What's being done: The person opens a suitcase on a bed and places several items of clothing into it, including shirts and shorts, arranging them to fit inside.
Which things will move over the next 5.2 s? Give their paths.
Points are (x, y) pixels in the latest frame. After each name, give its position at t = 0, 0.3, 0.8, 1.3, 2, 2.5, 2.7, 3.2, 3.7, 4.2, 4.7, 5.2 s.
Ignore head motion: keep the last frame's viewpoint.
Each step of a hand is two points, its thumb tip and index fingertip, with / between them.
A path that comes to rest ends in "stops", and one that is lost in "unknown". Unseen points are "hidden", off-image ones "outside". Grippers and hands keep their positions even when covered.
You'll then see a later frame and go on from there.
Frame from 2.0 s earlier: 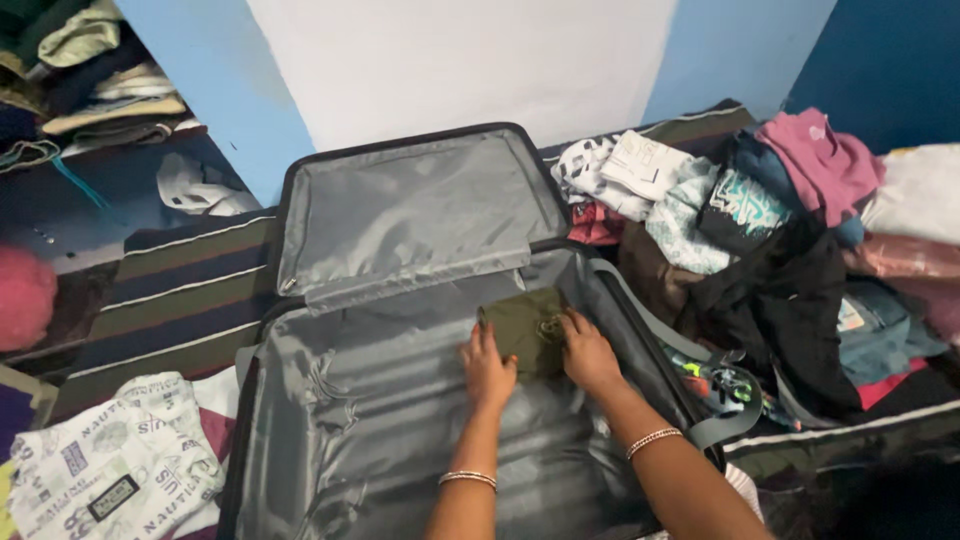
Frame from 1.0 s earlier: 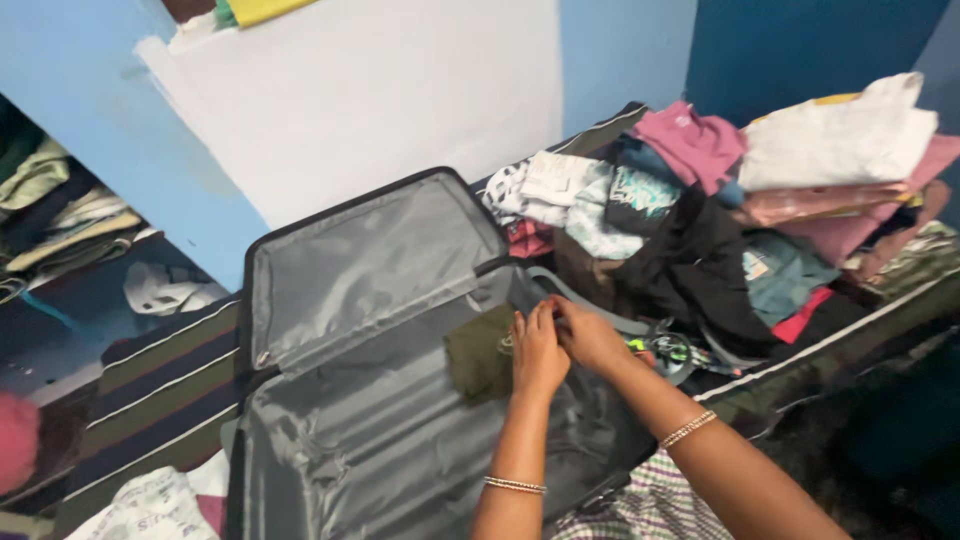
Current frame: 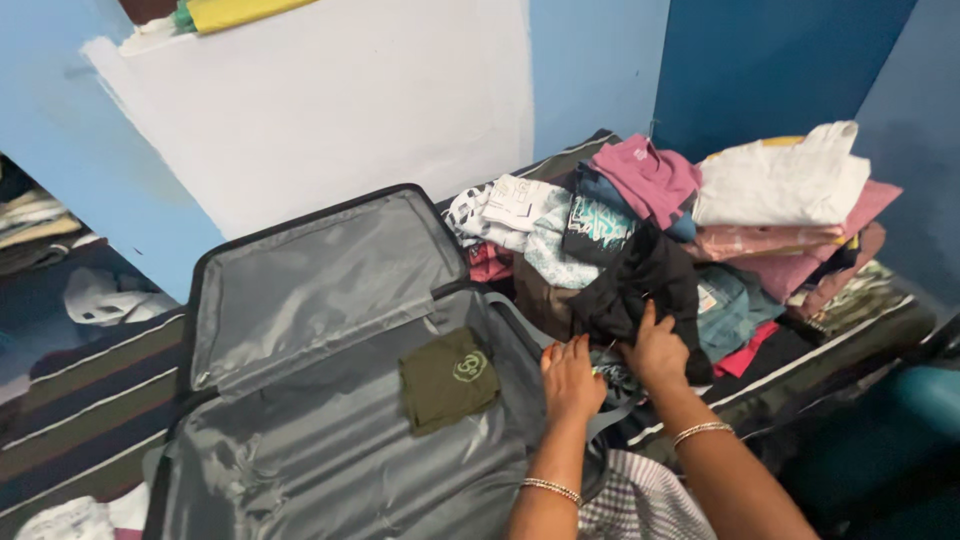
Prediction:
black shorts: (642, 293) (643, 289) (641, 291) (619, 318) (374, 428) (338, 474) (344, 473) (355, 453) (406, 450) (359, 421) (338, 431) (326, 433)
left hand: (599, 374)/(582, 333) (600, 371)/(581, 332) (610, 367)/(585, 330) (639, 368)/(590, 305) (350, 391)/(364, 380) (309, 407)/(290, 390) (334, 405)/(304, 387) (277, 428)/(282, 407) (365, 403)/(399, 393) (313, 432)/(344, 435) (318, 450)/(279, 438) (338, 451)/(298, 425)
right hand: (618, 347)/(653, 298) (632, 337)/(655, 302) (650, 343)/(673, 312) (645, 359)/(657, 320) (402, 398)/(398, 352) (394, 397)/(353, 419) (359, 442)/(364, 422) (445, 419)/(436, 422) (432, 414)/(422, 415) (399, 370)/(389, 377) (380, 402)/(391, 363) (351, 425)/(352, 392)

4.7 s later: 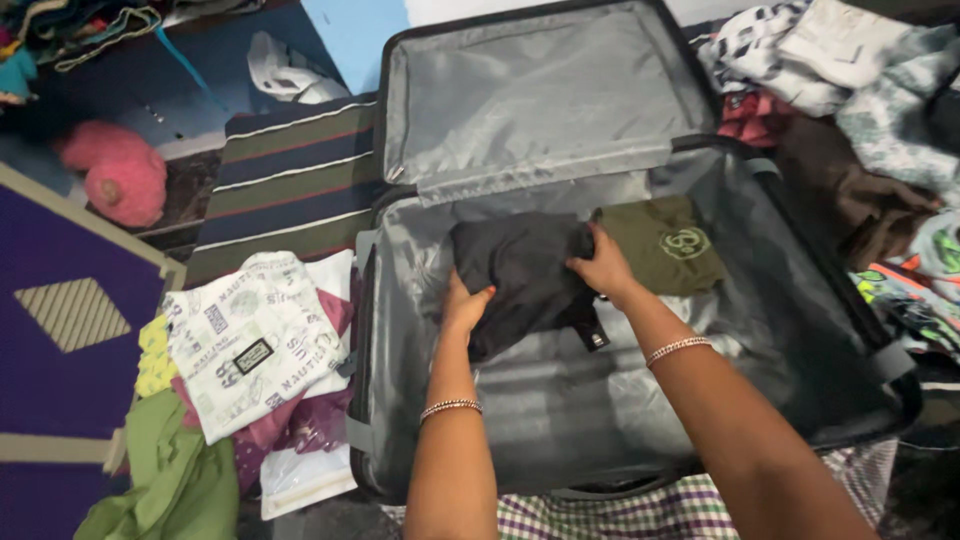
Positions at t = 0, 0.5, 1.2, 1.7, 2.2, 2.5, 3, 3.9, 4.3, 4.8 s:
black shorts: (522, 278) (520, 277) (522, 282) (521, 300) stops
brown folded garment: (847, 195) (847, 195) (847, 195) (847, 195) (852, 193) (814, 188) (838, 195) (712, 213) (705, 244) (651, 252)
left hand: (493, 289)/(452, 265) (521, 298)/(483, 259) (555, 317)/(543, 288) (793, 282)/(785, 223) (835, 274)/(807, 217) (814, 250)/(789, 205) (791, 239)/(771, 211) (679, 225)/(662, 206) (670, 252)/(656, 231) (622, 276)/(596, 238)
right hand: (570, 262)/(590, 223) (543, 277)/(551, 243) (564, 327)/(559, 283) (816, 253)/(831, 220) (852, 212)/(946, 209) (790, 222)/(849, 202) (880, 206)/(875, 213) (850, 183)/(800, 168) (768, 208)/(718, 218) (689, 263)/(711, 211)

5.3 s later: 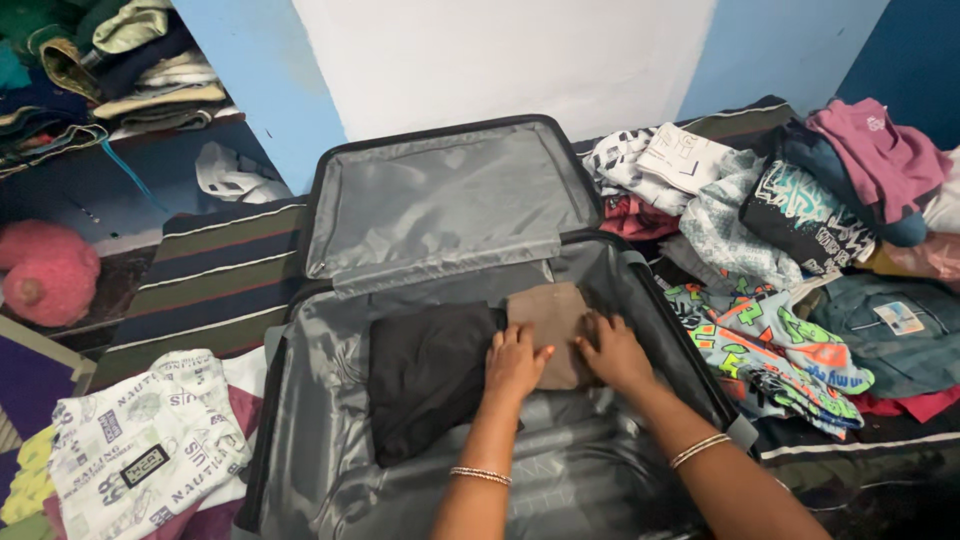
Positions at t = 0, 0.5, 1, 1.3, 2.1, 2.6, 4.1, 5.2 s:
black shorts: (429, 375) (429, 375) (429, 375) (429, 375) (429, 375) (429, 375) (429, 375) (410, 378)
colorful graffiti-print shorts: (775, 354) (775, 354) (775, 354) (762, 337) (779, 331) (753, 318) (476, 341) (505, 321)
left hand: (552, 353)/(532, 325) (554, 367)/(536, 325) (704, 330)/(699, 286) (720, 362)/(715, 334) (749, 358)/(722, 317) (701, 322)/(693, 295) (381, 334)/(443, 304) (407, 361)/(373, 355)
right hand: (579, 342)/(593, 311) (558, 357)/(558, 320) (709, 302)/(718, 279) (702, 380)/(714, 334) (806, 369)/(796, 361) (779, 328)/(759, 312) (465, 342)/(493, 303) (520, 295)/(516, 278)

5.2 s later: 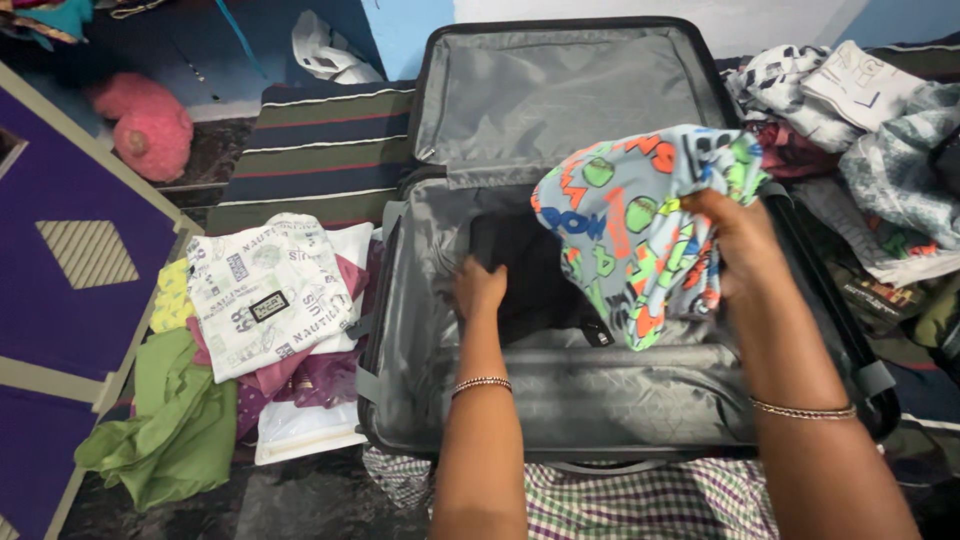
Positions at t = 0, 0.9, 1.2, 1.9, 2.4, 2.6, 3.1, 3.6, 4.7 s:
black shorts: (522, 278) (480, 279) (472, 292) stops
colorful graffiti-print shorts: (645, 233) (662, 233) (598, 231) (542, 321) (477, 360) (483, 361) (490, 354) (495, 363) (457, 348)
left hand: (505, 265)/(469, 254) (469, 271)/(438, 240) (492, 216)/(520, 216) (505, 263)/(515, 258) (439, 346)/(389, 296) (441, 352)/(421, 287) (436, 413)/(430, 327) (471, 414)/(480, 325) (770, 253)/(784, 199)
right hand: (688, 201)/(682, 184) (705, 206)/(697, 188) (668, 198)/(657, 197) (609, 289)/(596, 295) (532, 354)/(550, 330) (528, 333)/(548, 328) (552, 341)/(564, 298) (533, 417)/(522, 327) (785, 249)/(813, 194)

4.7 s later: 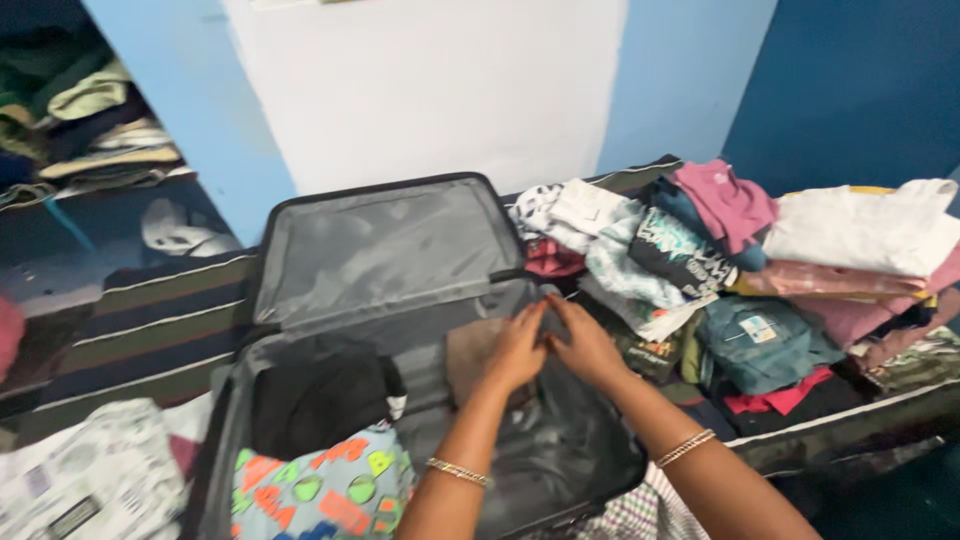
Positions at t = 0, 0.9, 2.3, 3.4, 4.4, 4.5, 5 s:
pink folded t-shirt: (725, 201) (737, 186) (645, 329) (478, 357) stops
left hand: (547, 342)/(541, 300) (703, 263)/(699, 224) (597, 331)/(598, 324) (445, 378)/(429, 339) (484, 396)/(470, 361) stops
right hand: (549, 339)/(552, 295) (739, 225)/(741, 210) (758, 334)/(691, 317) (528, 356)/(519, 333) (485, 379)/(489, 351) stops

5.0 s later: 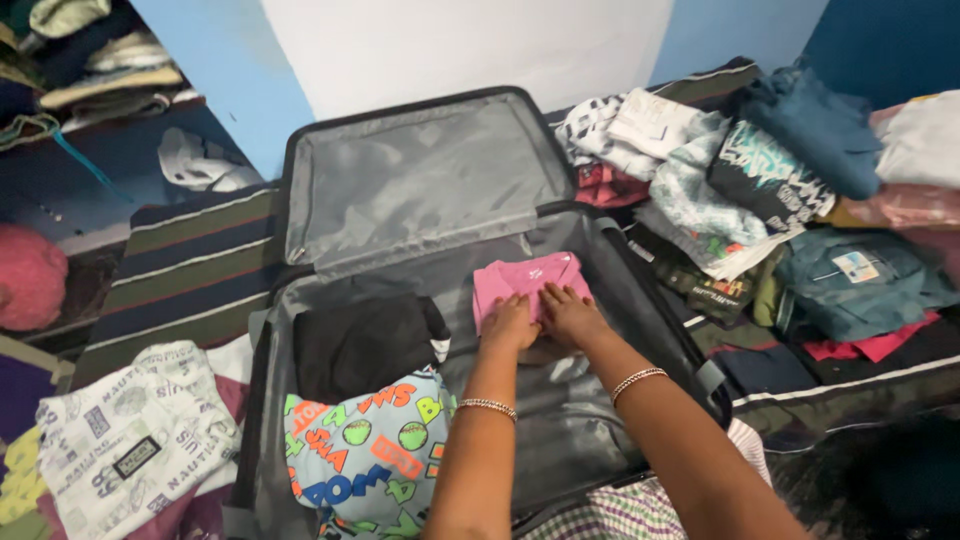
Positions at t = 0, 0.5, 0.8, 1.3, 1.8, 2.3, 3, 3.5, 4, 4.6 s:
blue folded garment: (813, 127) (813, 127) (813, 127) (813, 127) (811, 122) (808, 145) (809, 121) (765, 121) (718, 191) (597, 273)
black t-shirt with teal print: (768, 177) (768, 177) (768, 177) (768, 177) (768, 177) (768, 177) (784, 203) (728, 219) (746, 214) (777, 206)
left hand: (539, 328)/(526, 293) (631, 272)/(623, 232) (720, 232)/(707, 192) (785, 131)/(761, 128) (750, 164)/(731, 161) (776, 143)/(755, 164) (762, 107)/(766, 111) (693, 120)/(705, 121) (626, 196)/(642, 191) (498, 267)/(509, 263)
right hand: (542, 317)/(543, 286) (640, 262)/(637, 239) (734, 221)/(716, 213) (860, 165)/(823, 166) (853, 164)/(824, 183) (831, 208)/(821, 216) (749, 220)/(777, 178) (741, 211)/(763, 169) (836, 159)/(774, 136) (749, 237)/(660, 221)

